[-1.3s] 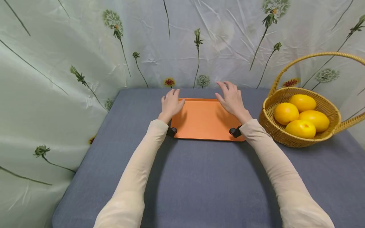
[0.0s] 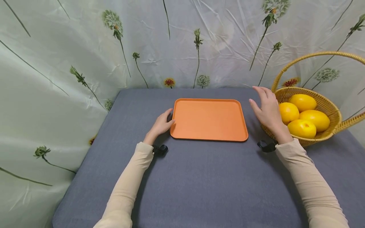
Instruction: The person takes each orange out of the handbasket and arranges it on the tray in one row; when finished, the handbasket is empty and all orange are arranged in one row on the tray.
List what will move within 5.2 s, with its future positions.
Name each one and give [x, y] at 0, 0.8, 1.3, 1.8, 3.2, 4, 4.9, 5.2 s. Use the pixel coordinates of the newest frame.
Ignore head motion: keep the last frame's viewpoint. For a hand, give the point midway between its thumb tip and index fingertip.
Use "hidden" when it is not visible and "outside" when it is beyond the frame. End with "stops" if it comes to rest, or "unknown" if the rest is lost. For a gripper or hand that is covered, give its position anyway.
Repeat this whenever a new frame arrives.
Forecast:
round yellow orange: [288, 113] [288, 113] [288, 113] [283, 112] [282, 107] [279, 101] [256, 102] [244, 103]
right hand: [251, 93] [277, 98] [279, 104] [279, 113] [278, 108] [279, 101] [257, 102] [245, 103]

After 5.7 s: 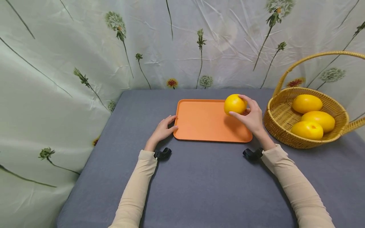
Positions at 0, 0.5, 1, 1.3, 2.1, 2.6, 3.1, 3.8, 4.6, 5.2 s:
round yellow orange: [235, 105] [222, 108] [209, 110] [201, 111] [188, 108] stops
right hand: [234, 104] [219, 106] [205, 107] [198, 107] [186, 105] [181, 104] [181, 105] [186, 106] [201, 105] [217, 105]

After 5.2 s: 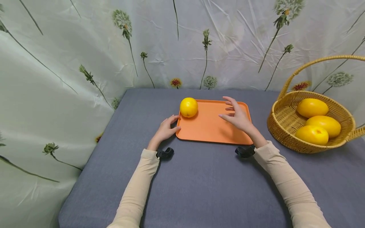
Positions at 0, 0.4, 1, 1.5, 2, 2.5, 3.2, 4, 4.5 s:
bright yellow orange: [312, 135] [312, 135] [312, 135] [312, 135] [312, 135] [309, 135] [302, 133] [301, 122] [297, 113]
right hand: [220, 106] [237, 105] [264, 106] [289, 109] [309, 113] [313, 123] [298, 127] [299, 120] [295, 115]

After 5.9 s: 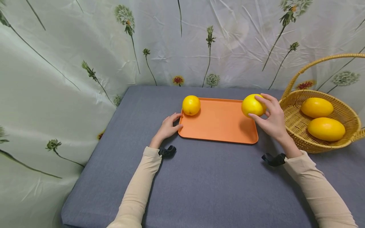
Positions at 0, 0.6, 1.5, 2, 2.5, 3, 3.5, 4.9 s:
bright yellow orange: [254, 106] [235, 107] [221, 109] [217, 109] [209, 107] stops
right hand: [252, 106] [232, 107] [217, 107] [215, 105] [207, 103] [205, 104] [207, 103] [239, 107]

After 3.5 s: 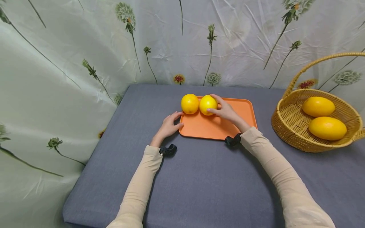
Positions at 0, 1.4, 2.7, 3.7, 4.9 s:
large yellow orange: [327, 128] [327, 128] [327, 128] [323, 128] [316, 125]
right hand: [208, 102] [240, 106] [298, 115] [319, 128] [311, 121]

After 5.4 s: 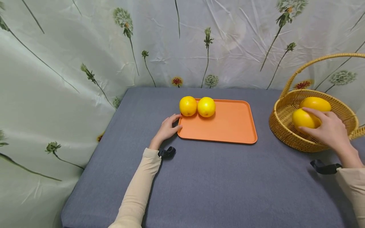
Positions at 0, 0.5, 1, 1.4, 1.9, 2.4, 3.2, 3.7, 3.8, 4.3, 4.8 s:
large yellow orange: [307, 120] [303, 114] [298, 108] [291, 104] [270, 101] [249, 103] [230, 109] [226, 109] stops
right hand: [302, 118] [301, 112] [296, 107] [289, 104] [269, 101] [248, 100] [230, 103] [226, 105] stops

